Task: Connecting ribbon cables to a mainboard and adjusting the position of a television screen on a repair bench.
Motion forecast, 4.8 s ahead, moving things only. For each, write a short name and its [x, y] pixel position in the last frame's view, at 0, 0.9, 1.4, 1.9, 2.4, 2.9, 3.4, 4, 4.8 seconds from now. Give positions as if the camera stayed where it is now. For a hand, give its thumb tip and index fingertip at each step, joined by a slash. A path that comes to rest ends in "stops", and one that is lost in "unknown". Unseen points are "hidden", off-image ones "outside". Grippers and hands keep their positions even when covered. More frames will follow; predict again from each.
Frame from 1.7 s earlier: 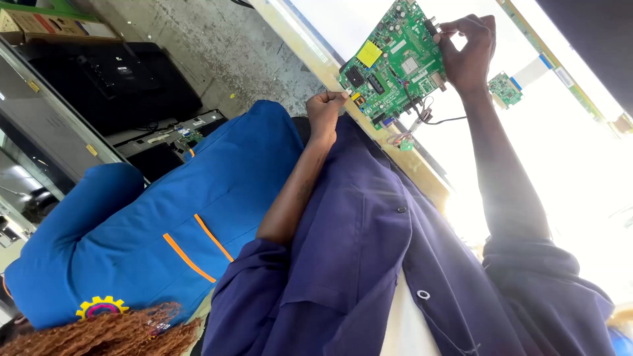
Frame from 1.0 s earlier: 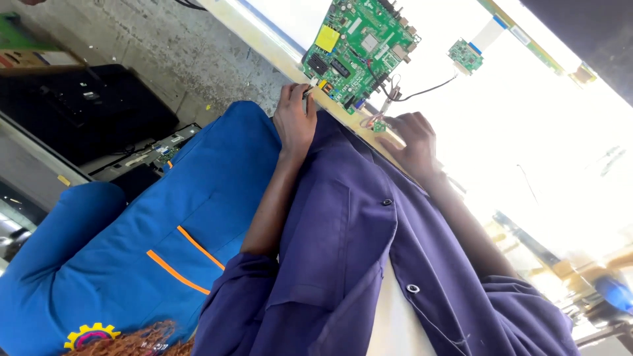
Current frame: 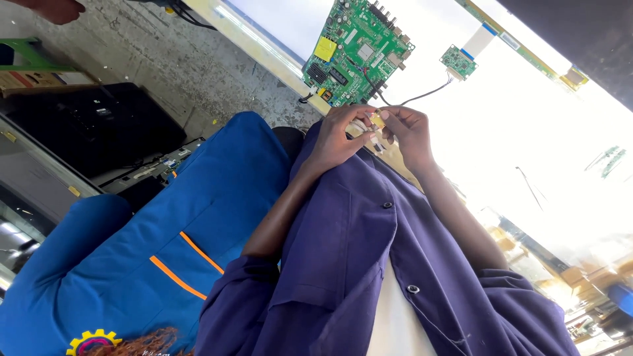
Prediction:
left hand: [374, 133]/[376, 110] [377, 125]/[374, 121] [378, 125]/[376, 120] [375, 126]/[374, 121] [378, 129]/[379, 123] [389, 129]/[389, 118] [393, 129]/[387, 116] outside outside
right hand: [383, 113]/[376, 115] [382, 124]/[384, 122] [381, 126]/[385, 125] [380, 125]/[384, 125] [387, 128]/[391, 124] [412, 117]/[411, 118] [409, 121]/[407, 123] [413, 122]/[410, 126] [466, 102]/[454, 103]

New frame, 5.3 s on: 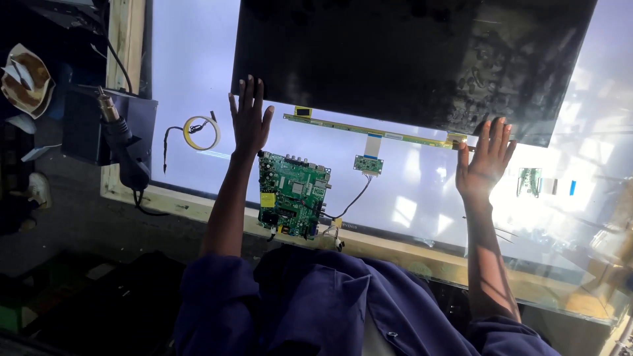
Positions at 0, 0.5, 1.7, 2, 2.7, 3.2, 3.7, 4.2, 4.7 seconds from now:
left hand: [273, 105]/[261, 81] [259, 99]/[261, 80] [260, 97]/[259, 82] [260, 96]/[258, 82] [265, 92]/[262, 80] [264, 94]/[260, 81] [260, 96]/[259, 82] [252, 101]/[255, 81] [251, 101]/[252, 82]
right hand: [462, 141]/[486, 123] [471, 128]/[478, 114] [458, 110]/[476, 106] [458, 111]/[475, 105] [472, 118]/[483, 114] [477, 128]/[484, 118] [476, 122]/[482, 119] [472, 129]/[478, 117] [465, 129]/[465, 118]

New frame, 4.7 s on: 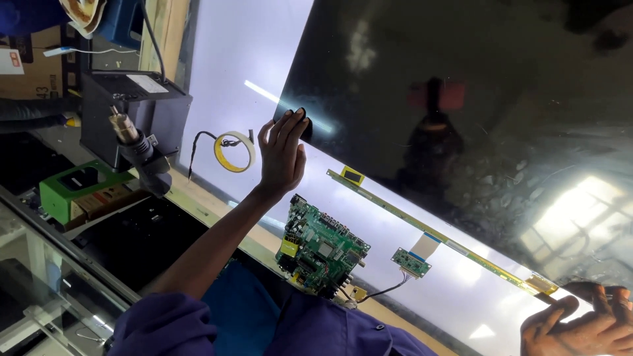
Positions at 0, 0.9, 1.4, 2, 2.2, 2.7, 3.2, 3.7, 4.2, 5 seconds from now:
left hand: [299, 144]/[307, 121] [298, 147]/[301, 124] [303, 150]/[306, 125] [304, 150]/[304, 121] [306, 150]/[305, 121] [307, 149]/[303, 121] [307, 148]/[303, 121] [308, 151]/[304, 122] [306, 152]/[304, 122] [361, 177]/[330, 127]
right hand: [577, 305]/[586, 290] [585, 319]/[597, 301] [597, 323]/[616, 307] [604, 312]/[627, 300] [588, 303]/[619, 295] [562, 295]/outside [560, 290]/outside [560, 294]/outside [561, 307]/[625, 288] [566, 319]/[632, 311]

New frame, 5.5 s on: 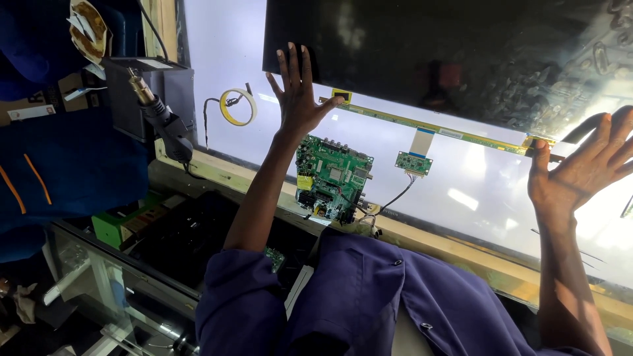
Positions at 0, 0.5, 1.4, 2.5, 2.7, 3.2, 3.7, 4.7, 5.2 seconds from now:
right hand: [547, 138]/[608, 110] [544, 138]/[605, 108] [529, 129]/[584, 108] [526, 135]/[581, 114] [527, 135]/[584, 113] [529, 137]/[593, 109] [536, 136]/[600, 107] [548, 144]/[626, 116] [558, 140]/[619, 116]

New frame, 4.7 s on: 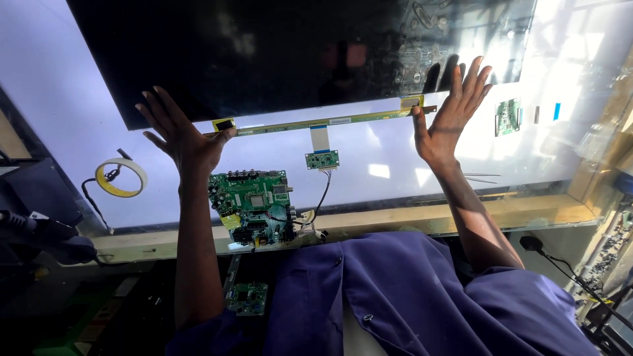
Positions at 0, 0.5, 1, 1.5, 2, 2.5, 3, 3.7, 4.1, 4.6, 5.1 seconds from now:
small green circuit board with loose ribbon cable: [508, 117] [508, 117] [508, 117] [508, 117] [507, 126] [460, 163] [382, 186] stops
left hand: [240, 127]/[155, 91] [232, 131]/[155, 88] [238, 132]/[152, 109] [224, 135]/[148, 120] [258, 202]/[211, 185] [243, 289]/[225, 286] [250, 277]/[254, 271] [248, 263]/[251, 259] [244, 264]/[251, 265] [246, 257]/[247, 252] [245, 258]/[248, 255]
right hand: [416, 109]/[461, 65] [425, 100]/[458, 64] [432, 129]/[467, 80] [453, 141]/[477, 97] [494, 147]/[520, 133] [446, 183]/[475, 185] [356, 216]/[353, 207] [260, 190]/[263, 189] [254, 182]/[252, 184] stops

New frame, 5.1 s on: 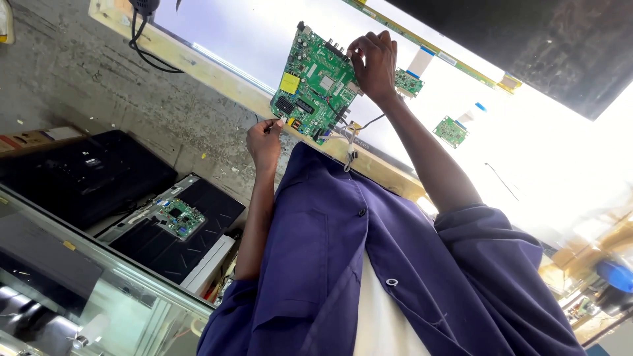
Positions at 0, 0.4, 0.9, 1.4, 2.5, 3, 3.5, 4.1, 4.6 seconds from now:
power cable with white connector: [283, 120] [280, 122] [270, 126] [274, 126] [279, 123] [279, 123] [282, 121] [290, 123] [290, 123]
left hand: [280, 121]/[282, 124] [277, 123]/[278, 122] [267, 127]/[270, 126] [271, 127]/[272, 125] [275, 124]/[274, 123] [276, 122]/[275, 122] [284, 119]/[280, 122] [374, 112]/[378, 108] [406, 103]/[394, 102]
right hand: [352, 50]/[352, 53] [354, 55]/[350, 57] [356, 57]/[350, 59] [354, 56]/[349, 58] [351, 53]/[348, 55] [354, 55]/[347, 54] [364, 62]/[361, 45] [470, 126]/[486, 117] [455, 51]/[449, 67]

